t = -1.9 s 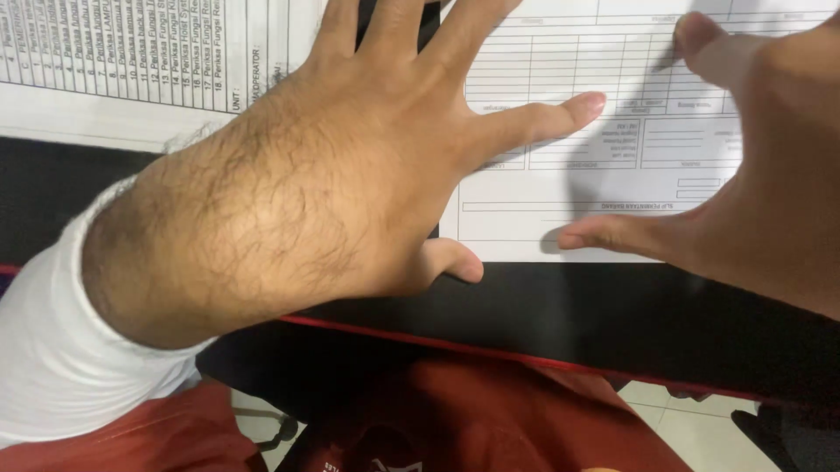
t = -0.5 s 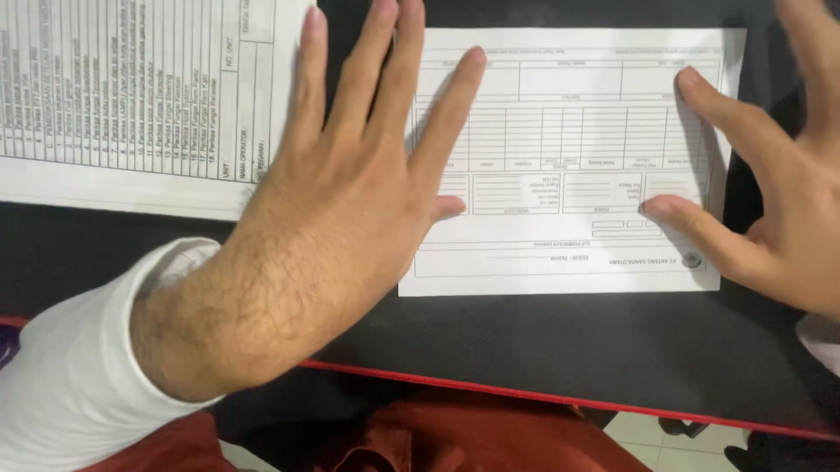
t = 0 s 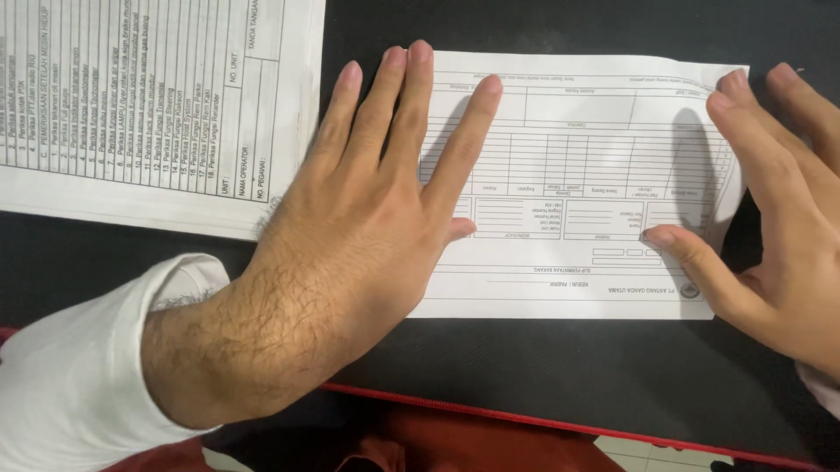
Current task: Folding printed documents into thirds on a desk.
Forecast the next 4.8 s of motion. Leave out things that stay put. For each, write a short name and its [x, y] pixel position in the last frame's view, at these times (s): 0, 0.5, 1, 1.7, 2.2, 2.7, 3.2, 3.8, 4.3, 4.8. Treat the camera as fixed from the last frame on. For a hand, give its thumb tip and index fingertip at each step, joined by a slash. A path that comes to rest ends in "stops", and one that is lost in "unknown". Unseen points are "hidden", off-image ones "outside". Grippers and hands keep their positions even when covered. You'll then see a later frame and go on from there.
white printed form sheet: [571, 186] [599, 177] [596, 166] [581, 164] [580, 162] [573, 159] [573, 161] [544, 156] [466, 137] [518, 140]
left hand: [471, 219]/[488, 84] [455, 167]/outside [491, 194]/[497, 186] [518, 186]/[504, 218] [497, 210]/[467, 249] [508, 226]/[513, 234] [518, 263]/[521, 237] [450, 217]/[475, 233] [425, 207]/[459, 222] [423, 223]/[445, 225]
right hand: [656, 230]/[720, 100] [737, 186]/[755, 179] [753, 220]/[736, 199] [680, 279]/[659, 226] [649, 278]/[647, 218] [638, 263]/[638, 219] [648, 265]/[640, 222] [634, 309]/[594, 289] unknown

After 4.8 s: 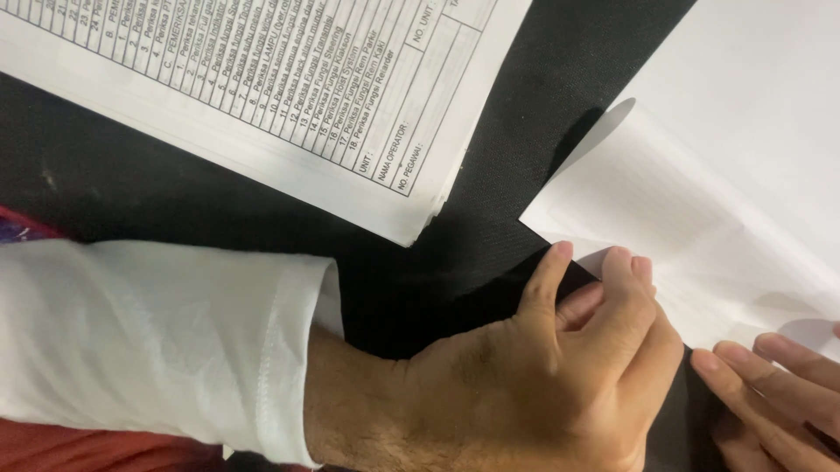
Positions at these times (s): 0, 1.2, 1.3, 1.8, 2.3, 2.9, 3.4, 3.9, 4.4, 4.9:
white printed form sheet: [722, 203] [811, 272] [815, 271] [826, 257] [810, 241] [789, 226] [802, 232] [807, 231] [799, 225] [792, 226]
left hand: [609, 285]/[630, 292] [690, 289]/[688, 310] [716, 303]/[683, 302] [678, 234]/[656, 302] [672, 254]/[738, 251] [637, 287]/[765, 184] [642, 286]/[774, 172] [661, 300]/[737, 119] [636, 293]/[720, 94] [632, 284]/[696, 62]
right hand: [733, 405]/[703, 378] [792, 394]/[779, 373] [798, 406]/[785, 374] [828, 383]/[809, 367] [802, 397]/[778, 224] [781, 398]/[811, 237] [774, 400]/[794, 212] [790, 404]/outside [783, 392]/outside [780, 386]/outside

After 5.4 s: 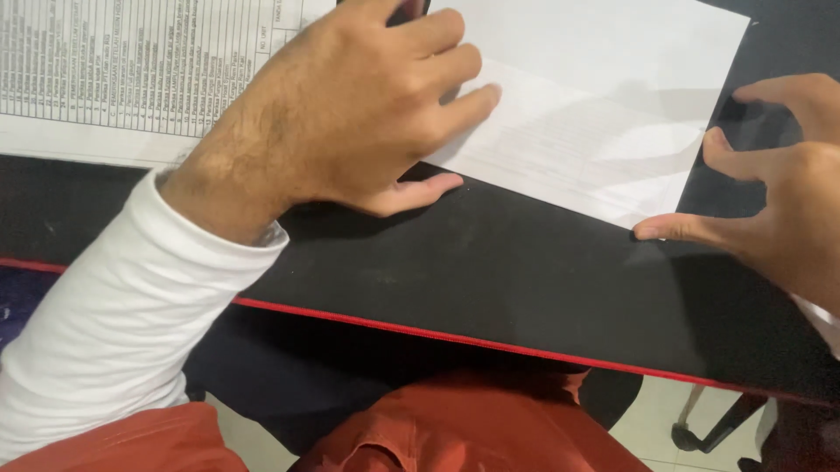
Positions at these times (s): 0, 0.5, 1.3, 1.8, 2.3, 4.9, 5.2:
white printed form sheet: [571, 98] [652, 79] [578, 150] [562, 99] [514, 94] [486, 96] [486, 94]
left hand: [466, 173]/[450, 86] [525, 88]/[480, 105] [523, 287]/[542, 178] [457, 146]/[520, 74] [508, 142]/[537, 109] [500, 144]/[503, 84] [497, 138]/[501, 84]
right hand: [650, 233]/[724, 155] [738, 197]/[786, 30] [722, 111]/[682, 110] [626, 151]/[636, 101] [590, 147]/[588, 95] unknown

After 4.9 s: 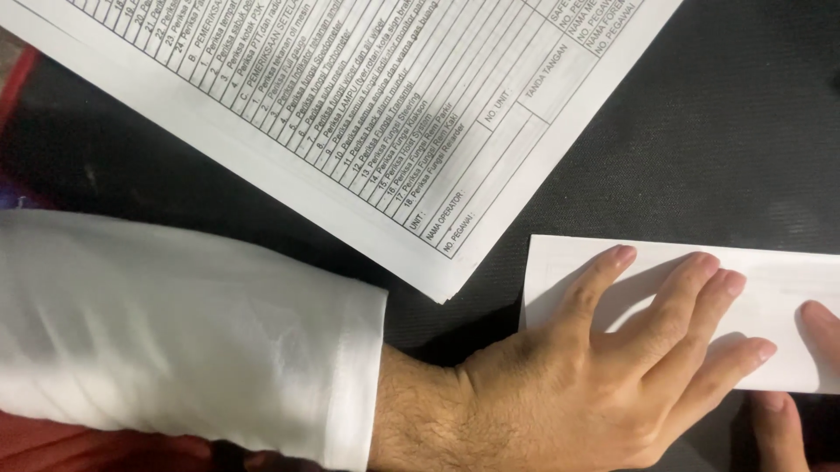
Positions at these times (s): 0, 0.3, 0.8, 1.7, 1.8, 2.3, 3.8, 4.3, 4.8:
white printed form sheet: [722, 317] [727, 320] [726, 323] [716, 317] [720, 316] [725, 318] [733, 323] [740, 332] [739, 322]
left hand: [706, 384]/[763, 331] [710, 380]/[762, 331] [711, 374]/[759, 326] [735, 337]/[790, 333] [740, 343]/[793, 331] [748, 349]/[793, 332] [686, 377]/[737, 322] [689, 389]/[746, 336] [652, 374]/[728, 350]

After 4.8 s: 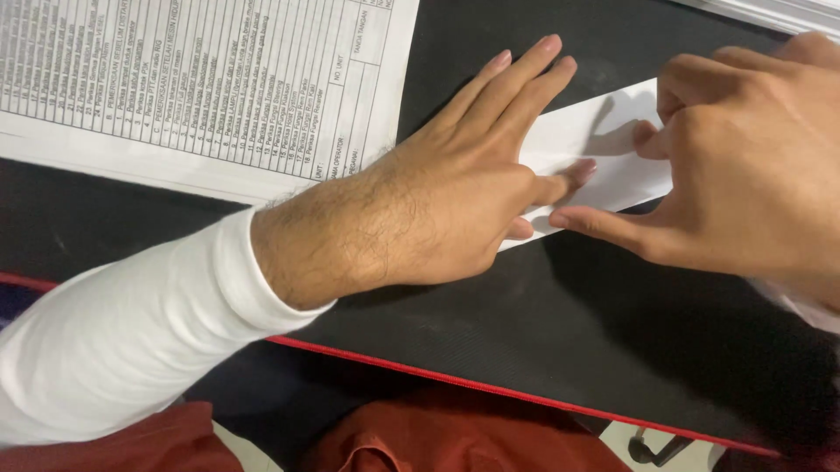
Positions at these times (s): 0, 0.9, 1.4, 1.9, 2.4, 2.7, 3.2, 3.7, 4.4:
white printed form sheet: [577, 164] [559, 183] [575, 164] [574, 161] [572, 161] [574, 165] [581, 172] [584, 186] [601, 157]
left hand: [534, 228]/[575, 186] [449, 279]/[577, 195] [454, 281]/[592, 177] [448, 283]/[595, 174] [449, 287]/[595, 173] [451, 291]/[595, 177] [534, 285]/[558, 191] [536, 260]/[552, 212] [569, 184]/[552, 236]
right hand: [557, 212]/[647, 158] [557, 241]/[680, 193] [662, 184]/[643, 137] [703, 177]/[644, 127] [723, 172]/[668, 78] [721, 172]/[676, 82] [720, 171]/[680, 80] [631, 239]/[621, 196] [646, 191]/[627, 185]

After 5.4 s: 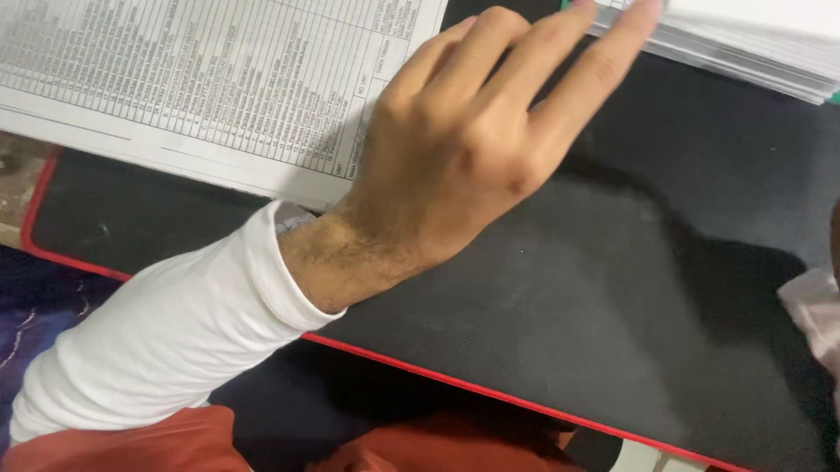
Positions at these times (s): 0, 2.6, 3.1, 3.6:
right hand: [816, 122]/[822, 86] [563, 241]/[539, 190] [562, 246]/[540, 193] [557, 249]/[538, 197]

